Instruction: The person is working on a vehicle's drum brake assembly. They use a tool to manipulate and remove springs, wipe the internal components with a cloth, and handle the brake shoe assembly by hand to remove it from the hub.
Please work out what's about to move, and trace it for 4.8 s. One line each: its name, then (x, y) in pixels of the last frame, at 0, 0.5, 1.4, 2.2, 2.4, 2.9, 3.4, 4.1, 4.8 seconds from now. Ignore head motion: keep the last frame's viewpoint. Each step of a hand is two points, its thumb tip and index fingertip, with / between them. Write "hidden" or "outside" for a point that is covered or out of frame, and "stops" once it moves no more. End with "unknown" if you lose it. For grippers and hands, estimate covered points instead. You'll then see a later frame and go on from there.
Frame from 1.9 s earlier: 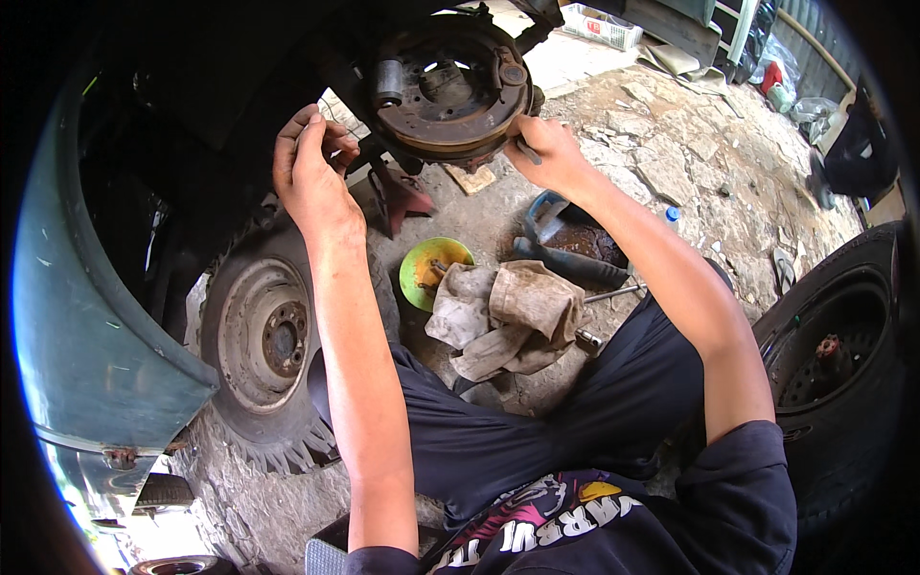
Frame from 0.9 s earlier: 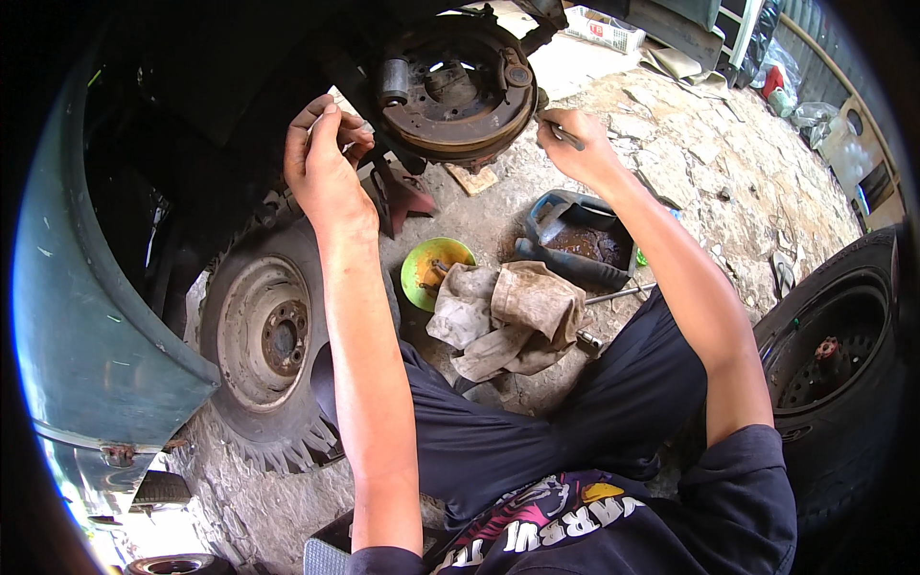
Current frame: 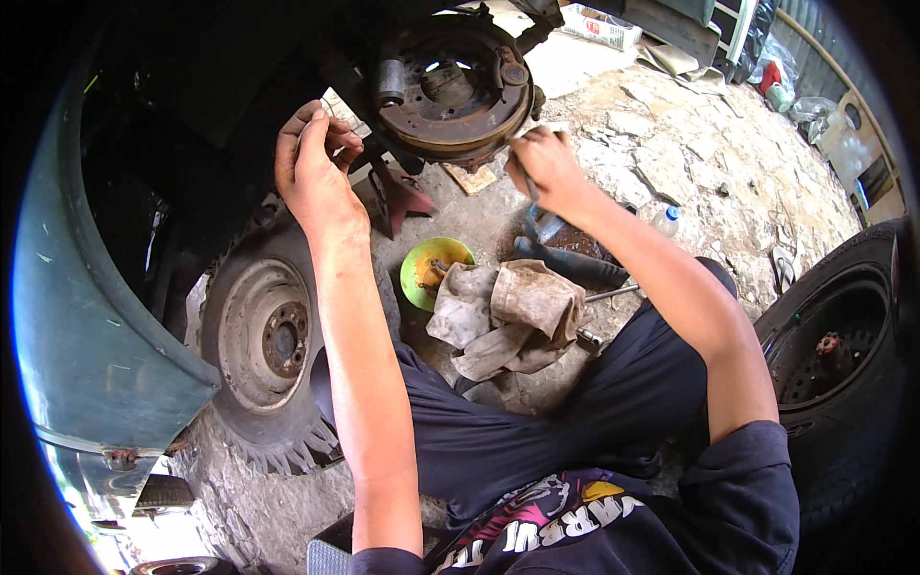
slim dark metal tool: (526, 178) (513, 196) (517, 184) (515, 169) (523, 166) (524, 155) (517, 174) (504, 184) (522, 152)
right hand: (521, 160)/(520, 155) (506, 174)/(512, 162) (510, 166)/(513, 153) (503, 161)/(508, 159) (518, 150)/(513, 145) (512, 150)/(515, 149) (511, 156)/(513, 151) (490, 173)/(492, 170) (507, 154)/(508, 151)

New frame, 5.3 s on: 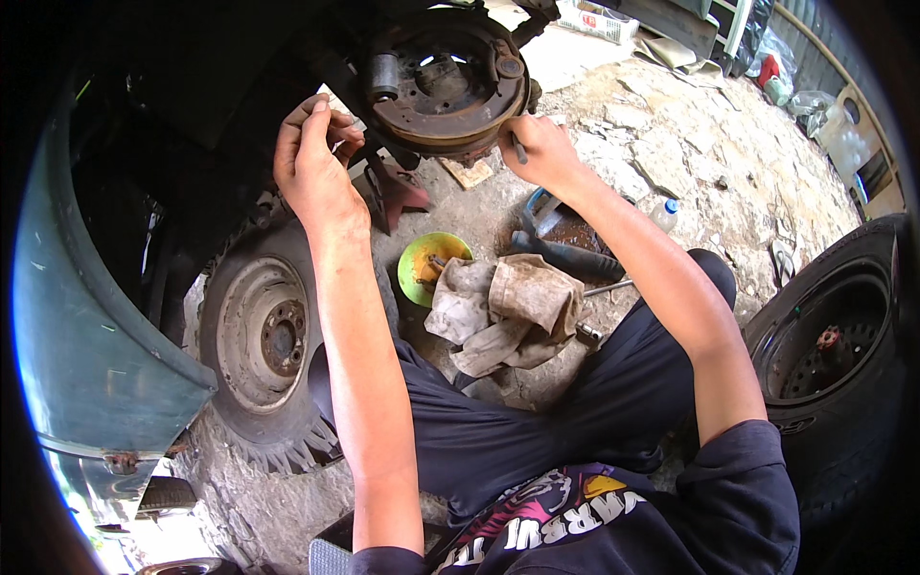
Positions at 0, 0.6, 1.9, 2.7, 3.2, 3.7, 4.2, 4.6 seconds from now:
slim dark metal tool: (517, 147) (505, 162) (512, 141) (494, 167) (492, 174) (493, 177) (503, 161) (522, 147)
right hand: (508, 143)/(504, 141) (500, 153)/(506, 148) (499, 142)/(491, 140) (488, 154)/(483, 150) (484, 162)/(483, 159) (494, 166)/(493, 155) (493, 154)/(497, 146) (513, 137)/(501, 131)

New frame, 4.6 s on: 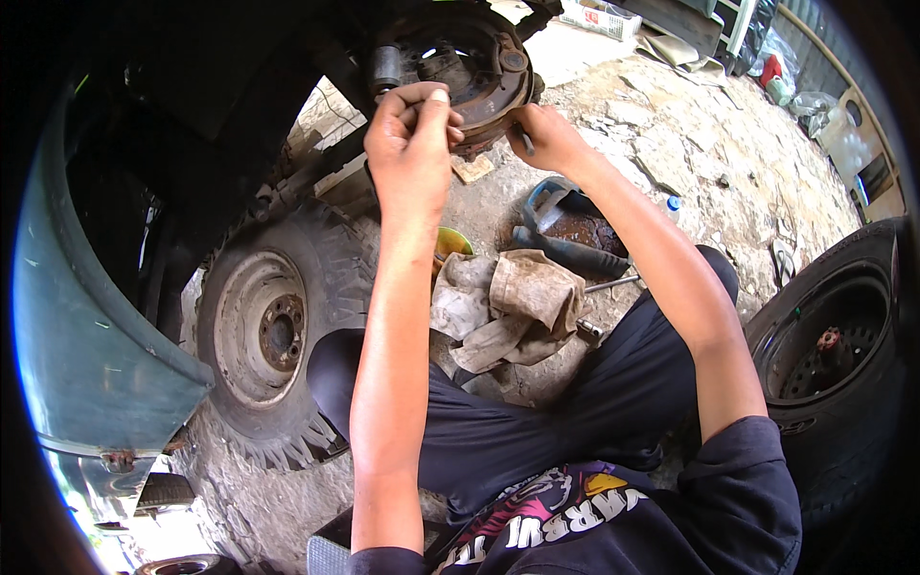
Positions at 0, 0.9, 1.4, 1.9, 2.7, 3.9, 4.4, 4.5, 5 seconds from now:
left hand: (441, 96)/(449, 92) (401, 92)/(412, 86) (398, 91)/(408, 84) (392, 91)/(403, 84) (384, 97)/(394, 92) (476, 301)/(485, 256) (494, 293)/(502, 281) (495, 287)/(511, 275) (498, 270)/(512, 252)
right hand: (516, 131)/(503, 124) (501, 137)/(504, 128) (502, 140)/(504, 135) (494, 140)/(498, 135) (463, 151)/(449, 152) (586, 296)/(585, 277) (590, 315)/(590, 302) (584, 314)/(586, 296) (536, 267)/(549, 261)

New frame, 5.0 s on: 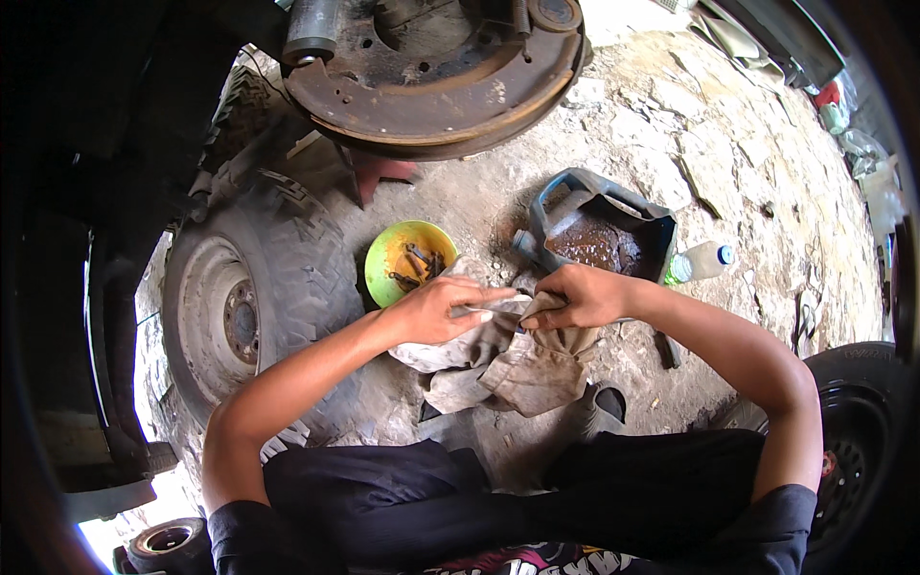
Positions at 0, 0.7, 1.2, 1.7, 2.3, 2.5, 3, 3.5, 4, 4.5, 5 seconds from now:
dirty beige cloth: (515, 352) (490, 326) (561, 218) (546, 228) (517, 261) (509, 267) (495, 262) (538, 228) (531, 228) stops
left hand: (483, 316)/(506, 291) (441, 245)/(448, 241) (415, 179)/(430, 172) (524, 241)/(515, 197) (478, 272)/(479, 263) (470, 271)/(468, 224) (430, 235)/(447, 221) (512, 171)/(514, 167) (488, 172)/(478, 173) (477, 178)/(471, 175) (485, 194)/(477, 180)
right hand: (534, 327)/(553, 310) (483, 286)/(460, 287) (634, 133)/(586, 111) (554, 131)/(541, 117) (494, 207)/(520, 141) (495, 252)/(489, 219) (509, 186)/(488, 195) (609, 63)/(596, 83) (577, 64)/(599, 48) (561, 130)/(570, 73) (555, 150)/(568, 89)

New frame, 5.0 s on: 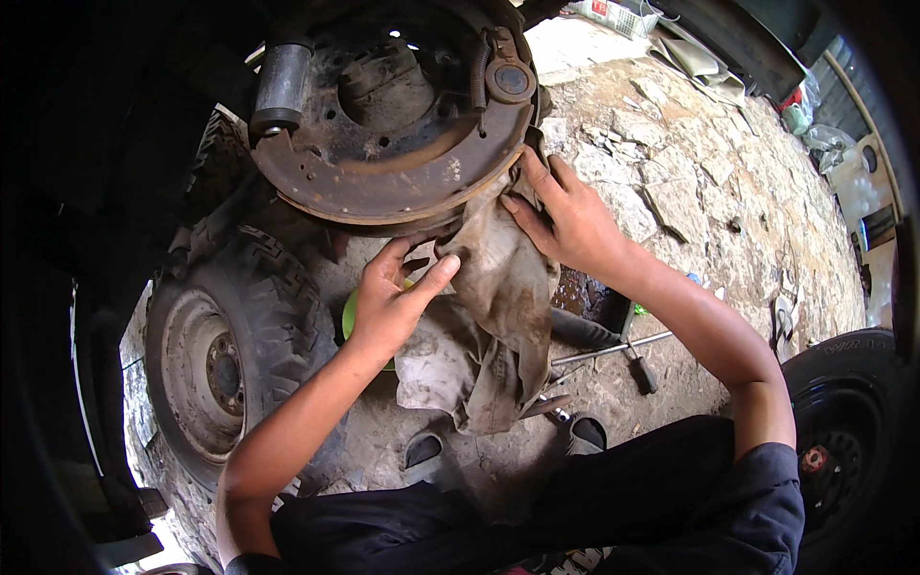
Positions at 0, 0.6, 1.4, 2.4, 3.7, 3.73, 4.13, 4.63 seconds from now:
dirty beige cloth: (496, 287) (478, 298) (460, 313) (424, 355) (477, 317) (483, 316) (498, 308) (459, 328)
left hand: (450, 258)/(442, 243) (413, 267)/(410, 272) (364, 274)/(363, 282) (245, 203)/(255, 194) (365, 237)/(385, 228) (355, 234)/(376, 222) (304, 214)/(335, 196) (311, 211)/(344, 204)
right hand: (515, 207)/(525, 147) (501, 222)/(510, 157) (476, 261)/(453, 212) (302, 281)/(292, 205) (520, 253)/(475, 193) (527, 248)/(483, 187) (563, 214)/(530, 142) (476, 303)/(436, 215)

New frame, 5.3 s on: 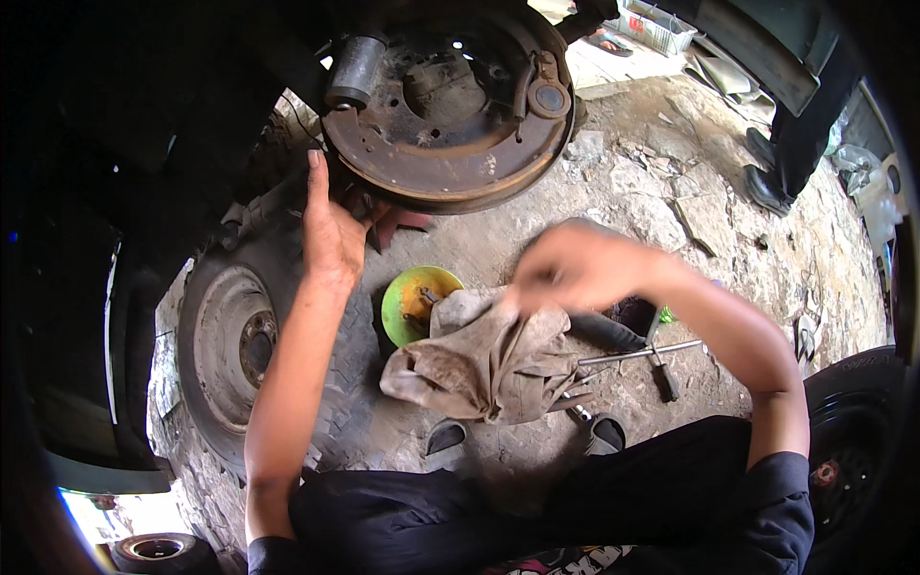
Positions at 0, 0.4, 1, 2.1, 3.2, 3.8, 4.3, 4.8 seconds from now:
dirty beige cloth: (486, 359) (506, 361) stops
rusty drum brake assembly: (447, 101) (449, 96) (444, 63) (546, 76) (611, 146) (591, 106) (598, 110) (576, 142)
left hand: (309, 156)/(347, 149) (359, 107)/(382, 118) (332, 81)/(342, 92) (240, 131)/(332, 64) (317, 112)/(470, 75) (328, 108)/(446, 72) (368, 78)/(473, 94) (361, 79)/(485, 86)
right hand: (517, 308)/(540, 305) (512, 4)/(536, 21) outside (748, 54)/(684, 15) (776, 75)/(751, 79) (744, 67)/(724, 52) (714, 88)/(670, 70) (672, 95)/(633, 109)

